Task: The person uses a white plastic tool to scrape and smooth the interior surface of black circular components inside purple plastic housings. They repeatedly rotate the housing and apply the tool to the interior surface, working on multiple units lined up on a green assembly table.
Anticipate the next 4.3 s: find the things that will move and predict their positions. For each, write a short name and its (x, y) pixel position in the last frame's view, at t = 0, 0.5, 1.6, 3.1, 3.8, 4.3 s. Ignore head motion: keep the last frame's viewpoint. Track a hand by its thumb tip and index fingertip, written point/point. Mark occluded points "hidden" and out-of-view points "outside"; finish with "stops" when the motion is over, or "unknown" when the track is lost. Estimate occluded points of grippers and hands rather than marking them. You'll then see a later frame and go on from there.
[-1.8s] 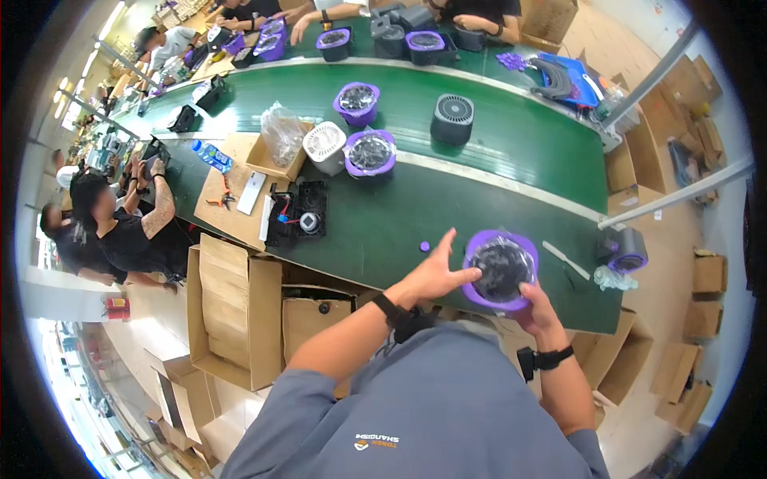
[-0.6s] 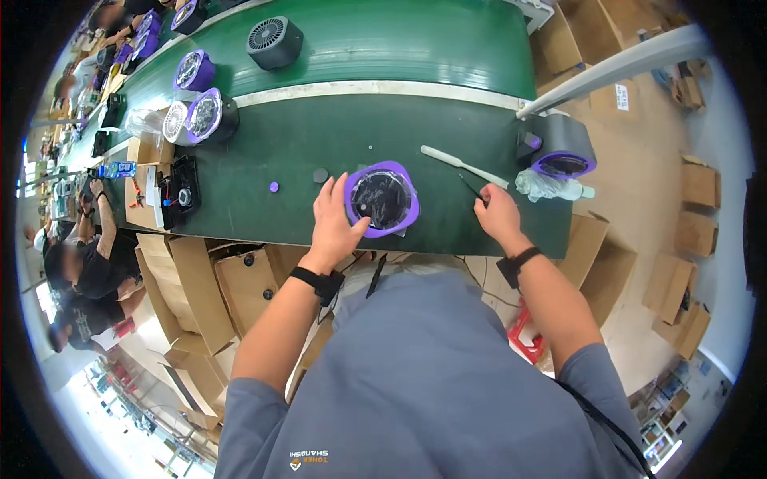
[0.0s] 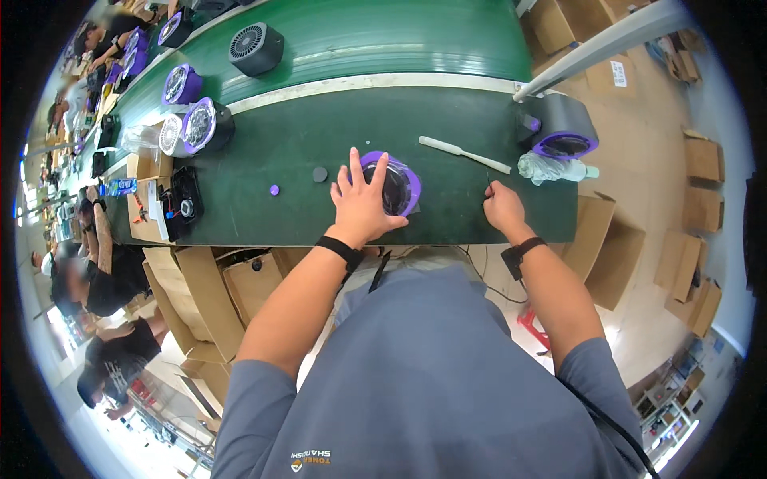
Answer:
black housing with purple rim: (388, 187) (392, 188) (400, 185) (414, 181) (405, 185) (405, 185)
thin black tweezers: (490, 183) (460, 196) (442, 201) (459, 192) (440, 193) (444, 191)
left hand: (399, 224)/(386, 156) (407, 227)/(414, 160) (388, 230)/(424, 167) (438, 220)/(418, 156) (429, 219)/(415, 158) (428, 219)/(415, 159)
right hand: (491, 199)/(491, 195) (462, 204)/(458, 210) (447, 197)/(442, 206) (467, 188)/(462, 194) (451, 195)/(455, 200) (451, 197)/(455, 197)

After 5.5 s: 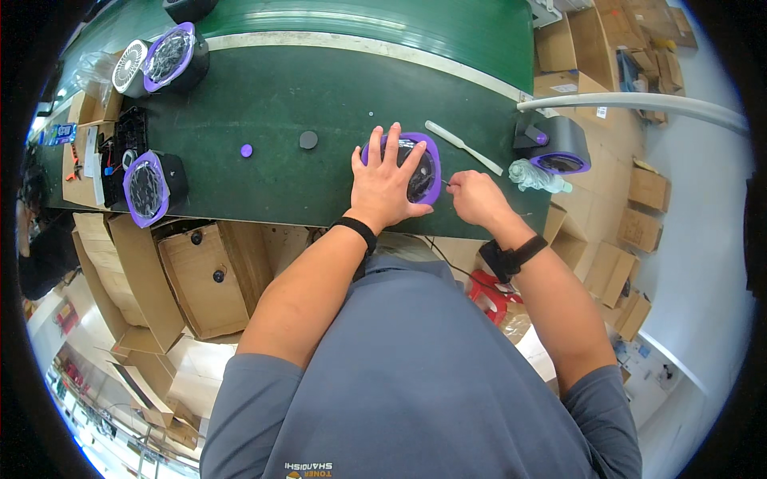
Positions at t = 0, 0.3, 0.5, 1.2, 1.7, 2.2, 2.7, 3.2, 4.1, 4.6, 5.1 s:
right hand: (452, 190)/(450, 189) (453, 191)/(452, 191) (455, 191)/(452, 190) (456, 192)/(451, 190) (454, 193)/(451, 190) (456, 191)/(453, 191) (452, 197)/(458, 197) (464, 194)/(466, 202) (457, 194)/(462, 195) (447, 182)/(464, 188) (432, 176)/(458, 189)

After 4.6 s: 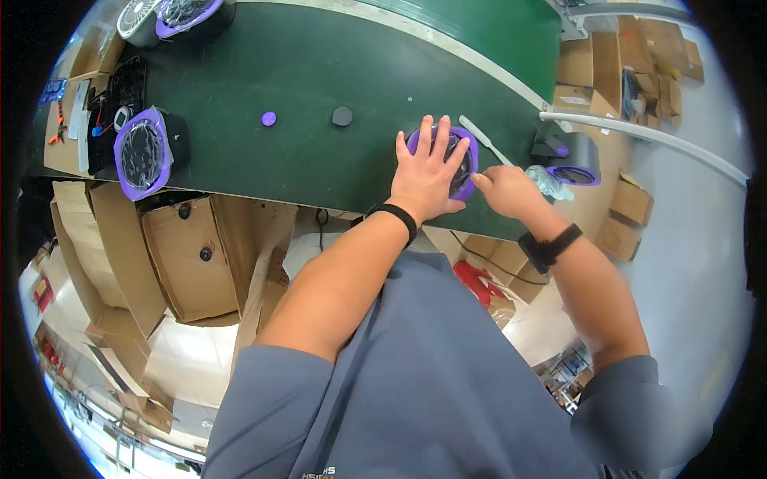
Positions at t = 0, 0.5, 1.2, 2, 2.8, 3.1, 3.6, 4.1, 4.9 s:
white plastic scraper tool: (488, 144) (488, 144) (480, 149) (493, 153) (446, 181) (469, 179) (464, 193) (531, 165) (524, 185)
left hand: (455, 204)/(467, 142) (451, 204)/(464, 143) (453, 202)/(465, 141) (431, 207)/(454, 145) (435, 205)/(461, 145) (440, 199)/(464, 143) (440, 200)/(463, 147) (442, 201)/(464, 146) (450, 195)/(467, 140)
right hand: (475, 179)/(487, 187) (463, 172)/(481, 187) (490, 170)/(490, 160) (505, 177)/(519, 174) (468, 207)/(470, 191) (479, 202)/(474, 184) (484, 216)/(483, 201) (542, 198)/(545, 181) (549, 199)/(547, 199)

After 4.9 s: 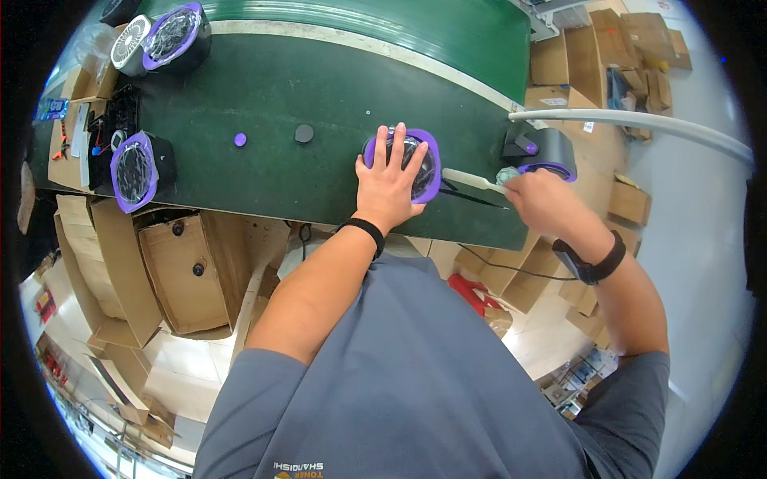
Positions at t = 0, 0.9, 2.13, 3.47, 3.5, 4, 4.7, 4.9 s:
white plastic scraper tool: (482, 183) (479, 183) (477, 182) (476, 181) (476, 181) (473, 173) (463, 180) (477, 184)
right hand: (511, 195)/(511, 196) (508, 195)/(514, 199) (508, 195)/(517, 201) (511, 196)/(517, 199) (512, 196)/(517, 200) (507, 180)/(508, 180) (493, 209)/(499, 203) (506, 203)/(509, 201)

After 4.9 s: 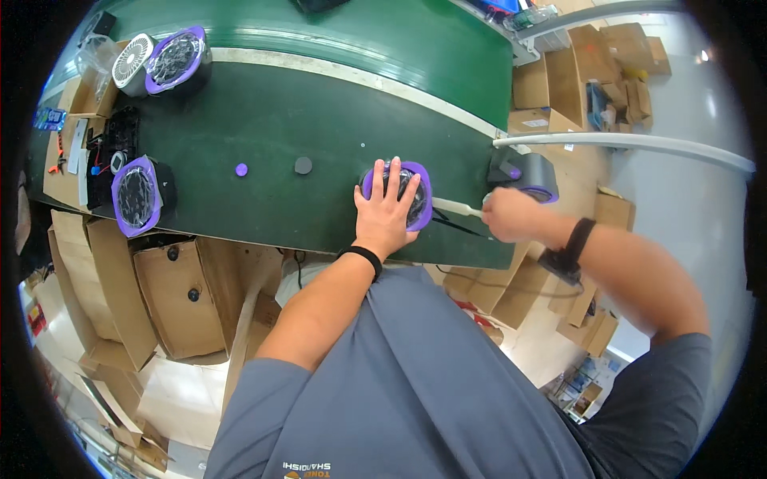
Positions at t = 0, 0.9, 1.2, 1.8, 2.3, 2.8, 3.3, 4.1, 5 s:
white plastic scraper tool: (464, 210) (456, 206) (451, 200) (456, 208) (450, 210) (457, 208) (459, 207) (458, 216) (473, 191)
right hand: (491, 225)/(494, 223) (481, 231)/(485, 231) (481, 213)/(486, 212) (490, 221)/(485, 220) (475, 237)/(471, 224) (490, 227)/(486, 222) (495, 225)/(484, 216) (483, 240)/(473, 226) (510, 220)/(508, 223)

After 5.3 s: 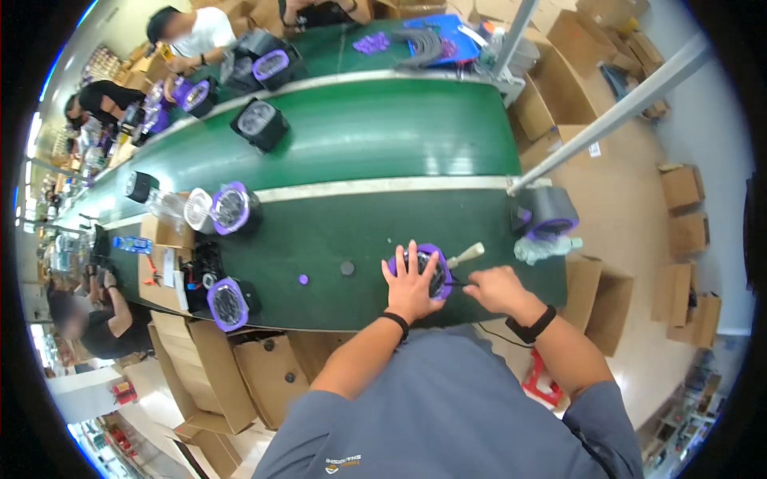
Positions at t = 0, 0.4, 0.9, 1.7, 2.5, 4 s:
white plastic scraper tool: (466, 255) (466, 255) (457, 249) (458, 258) (448, 260) (463, 269)
thin black tweezers: (460, 284) (486, 274) hidden hidden (463, 269) (463, 269)
right hand: (466, 291)/(475, 285) (495, 282)/(501, 283) (458, 219)/(467, 219) (470, 253)/(477, 250) (460, 258)/(463, 254) (476, 275)/(471, 271)

